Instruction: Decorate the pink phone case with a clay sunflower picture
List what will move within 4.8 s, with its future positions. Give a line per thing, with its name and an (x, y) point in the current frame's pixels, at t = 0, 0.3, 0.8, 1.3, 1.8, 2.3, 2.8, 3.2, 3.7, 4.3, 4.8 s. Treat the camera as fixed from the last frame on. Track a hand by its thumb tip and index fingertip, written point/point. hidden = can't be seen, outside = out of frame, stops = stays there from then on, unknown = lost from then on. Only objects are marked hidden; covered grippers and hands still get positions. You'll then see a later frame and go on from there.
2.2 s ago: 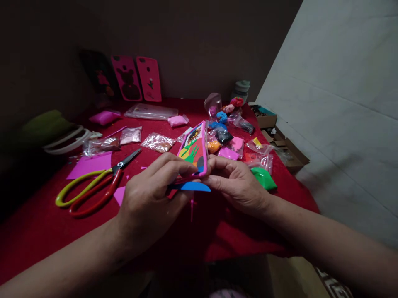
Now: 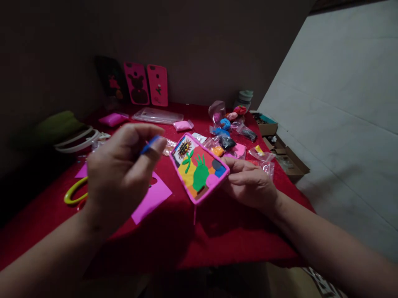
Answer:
pink phone case with clay sunflower picture: (197, 168) (196, 206) (206, 225) (206, 194) (211, 199) (217, 210) (224, 226) (223, 224) (221, 225) (221, 227) (223, 229)
blue plastic sculpting knife: (147, 148) (156, 138) (190, 177) (189, 165) (192, 169) (192, 165) (208, 161) (207, 169) (208, 178) (211, 179) (222, 179)
left hand: (158, 139)/(161, 137) (165, 142)/(172, 150) (204, 193)/(191, 190) (208, 179)/(203, 179) (210, 190)/(207, 183) (208, 171)/(202, 178) (221, 170)/(214, 181) (218, 177)/(217, 180) (212, 178)/(216, 181) (215, 178)/(217, 182) (229, 179)/(225, 181)
right hand: (230, 180)/(223, 172) (250, 185)/(236, 184) (247, 186)/(241, 188) (227, 156)/(226, 158) (224, 161)/(223, 160) (226, 167)/(230, 167) (220, 179)/(221, 180) (217, 181)/(212, 181) (217, 183)/(213, 183) (216, 182)/(213, 180) (216, 185)/(223, 186)

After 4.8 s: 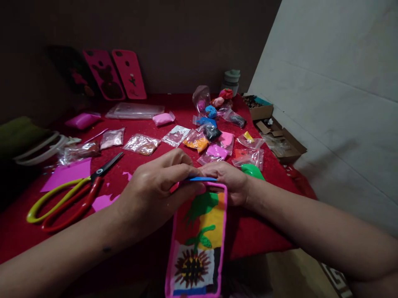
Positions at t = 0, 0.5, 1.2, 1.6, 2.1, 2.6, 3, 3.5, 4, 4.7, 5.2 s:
blue plastic sculpting knife: (196, 180) (215, 188) (175, 161) (175, 164) (169, 153) (174, 167) (161, 148) (164, 157) (182, 174) (206, 184) (195, 176)
left hand: (202, 179)/(201, 181) (214, 181)/(215, 182) (188, 167)/(183, 178) (195, 176)/(192, 177) (184, 160)/(167, 177) (190, 179)/(191, 181) (176, 154)/(163, 172) (183, 170)/(180, 174) (191, 178)/(193, 183) (205, 181)/(208, 179) (198, 170)/(202, 175)
right hand: (196, 184)/(200, 186) (194, 184)/(200, 184) (193, 179)/(195, 180) (194, 183)/(188, 181) (191, 183)/(200, 182) (193, 183)/(195, 184) (191, 182)/(197, 183) (192, 180)/(191, 181) (193, 182)/(190, 182) (196, 184)/(198, 182) (195, 184)/(198, 183)

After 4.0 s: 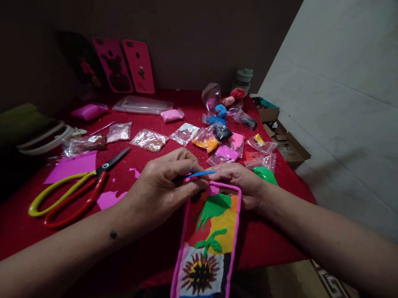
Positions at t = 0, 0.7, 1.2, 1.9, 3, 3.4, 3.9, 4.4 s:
pink phone case with clay sunflower picture: (208, 238) (208, 239) (209, 238) (208, 237) (181, 198) (173, 200) (170, 222) (185, 151)
blue plastic sculpting knife: (197, 175) (221, 187) (211, 178) (193, 176) (180, 148) (180, 149) (187, 167) (178, 156)
left hand: (206, 180)/(207, 185) (221, 184)/(222, 181) (215, 172)/(217, 178) (202, 178)/(204, 184) (192, 159)/(185, 175) (189, 163)/(186, 169) (201, 182)/(191, 190) unknown
right hand: (205, 184)/(204, 184) (208, 186)/(211, 184) (207, 185)/(212, 185) (205, 184)/(206, 183) (210, 155)/(209, 154) (218, 144)/(212, 161) (203, 182)/(198, 186) (220, 145)/(203, 147)

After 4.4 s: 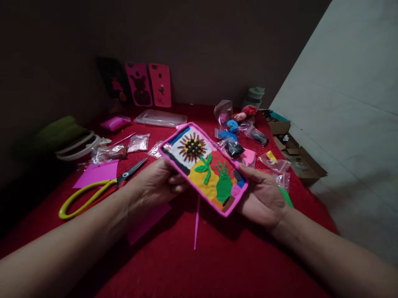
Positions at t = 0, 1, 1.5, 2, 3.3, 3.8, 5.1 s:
pink phone case with clay sunflower picture: (203, 168) (211, 184) (212, 176) (210, 169) (212, 175) stops
blue plastic sculpting knife: (196, 174) (180, 150) (182, 152) (183, 154) (186, 159) stops
right hand: (236, 165)/(220, 166) (227, 171)/(223, 166) (229, 165)/(231, 161) (231, 167)/(225, 160) (225, 172)/(219, 168) (229, 178)/(221, 167) (231, 167)/(229, 162)

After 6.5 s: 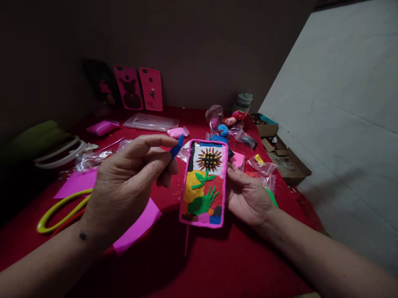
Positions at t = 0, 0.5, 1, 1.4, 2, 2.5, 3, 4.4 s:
pink phone case with clay sunflower picture: (205, 182) (205, 185) (207, 190) (204, 192) (201, 202) (201, 202) (200, 202) (198, 197)
blue plastic sculpting knife: (175, 150) (178, 179) (181, 215) (186, 219) (196, 227) (198, 227) (198, 229) (202, 234)
right hand: (222, 167)/(219, 160) (222, 168)/(220, 161) (220, 171)/(218, 165) (218, 175)/(217, 167) (213, 182)/(210, 172) (214, 183)/(210, 173) (212, 184)/(212, 178) (213, 184)/(216, 180)

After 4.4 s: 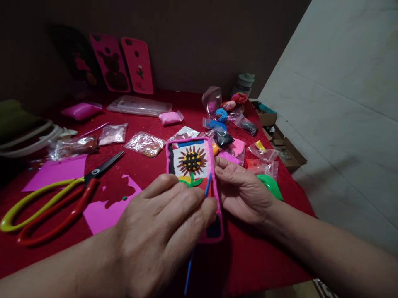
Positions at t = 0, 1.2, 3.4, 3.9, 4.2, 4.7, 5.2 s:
blue plastic sculpting knife: (198, 229) (196, 218) (199, 236) (205, 237) (209, 234) (212, 235) (213, 235)
left hand: (194, 233)/(219, 214) (193, 221)/(217, 201) (208, 269)/(223, 217) (215, 257)/(224, 219) (206, 239)/(227, 217) (209, 246)/(231, 220) (209, 241)/(230, 219)
right hand: (210, 170)/(215, 166) (211, 167)/(211, 162) (210, 165)/(209, 158) (209, 161)/(203, 152) (211, 161)/(209, 153) (211, 162)/(203, 152) (211, 162)/(203, 154)

